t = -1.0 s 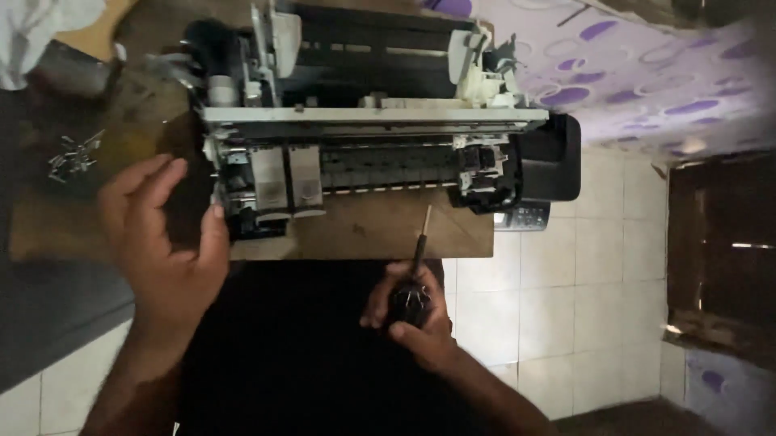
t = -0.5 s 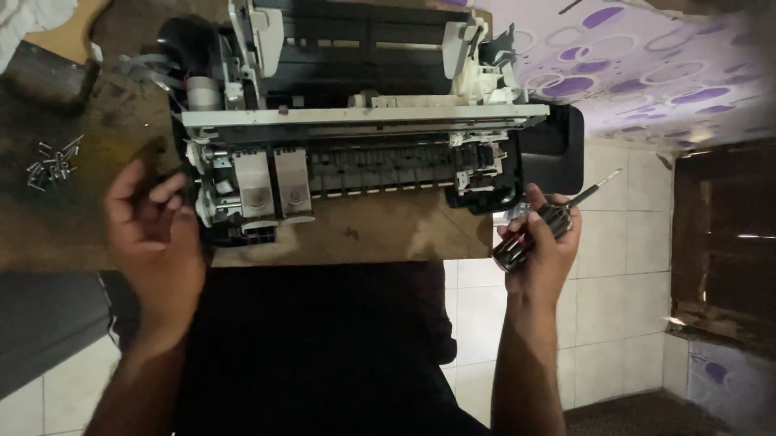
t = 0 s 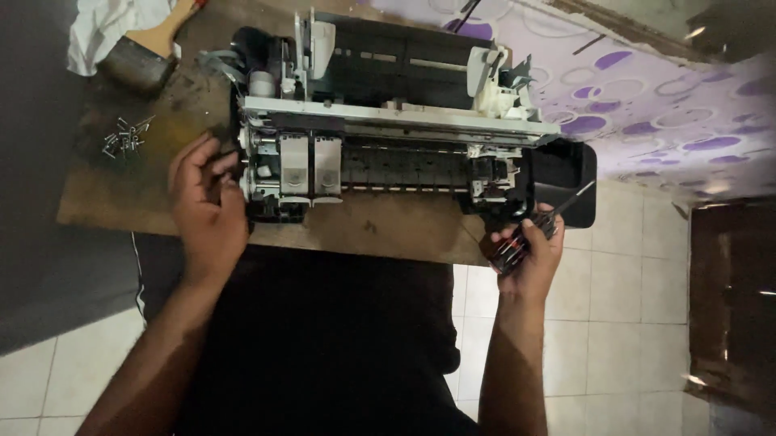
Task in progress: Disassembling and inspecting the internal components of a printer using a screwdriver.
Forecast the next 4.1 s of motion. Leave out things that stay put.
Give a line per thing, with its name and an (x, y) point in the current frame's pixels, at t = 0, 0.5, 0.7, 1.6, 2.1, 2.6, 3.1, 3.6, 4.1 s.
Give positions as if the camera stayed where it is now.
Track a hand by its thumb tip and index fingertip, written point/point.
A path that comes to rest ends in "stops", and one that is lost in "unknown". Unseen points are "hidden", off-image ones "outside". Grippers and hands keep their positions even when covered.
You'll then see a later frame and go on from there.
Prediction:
left hand: (224, 182)/(212, 141) (229, 183)/(236, 153) (227, 184)/(235, 155) (223, 181)/(236, 155) (227, 182)/(236, 157) (228, 186)/(241, 158) (229, 187)/(242, 157) (225, 182)/(231, 156) (215, 177)/(215, 154)

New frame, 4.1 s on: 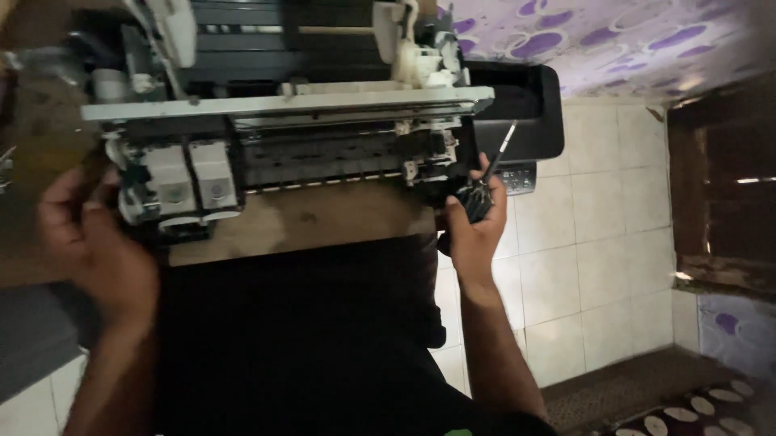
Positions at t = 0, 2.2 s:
black-handled screwdriver: (478, 194) (505, 196)
opened printer chassis: (291, 117) (299, 96)
left hand: (93, 203)/(85, 177) (447, 106)/(461, 88)
right hand: (452, 200)/(472, 175) (484, 212)/(503, 158)

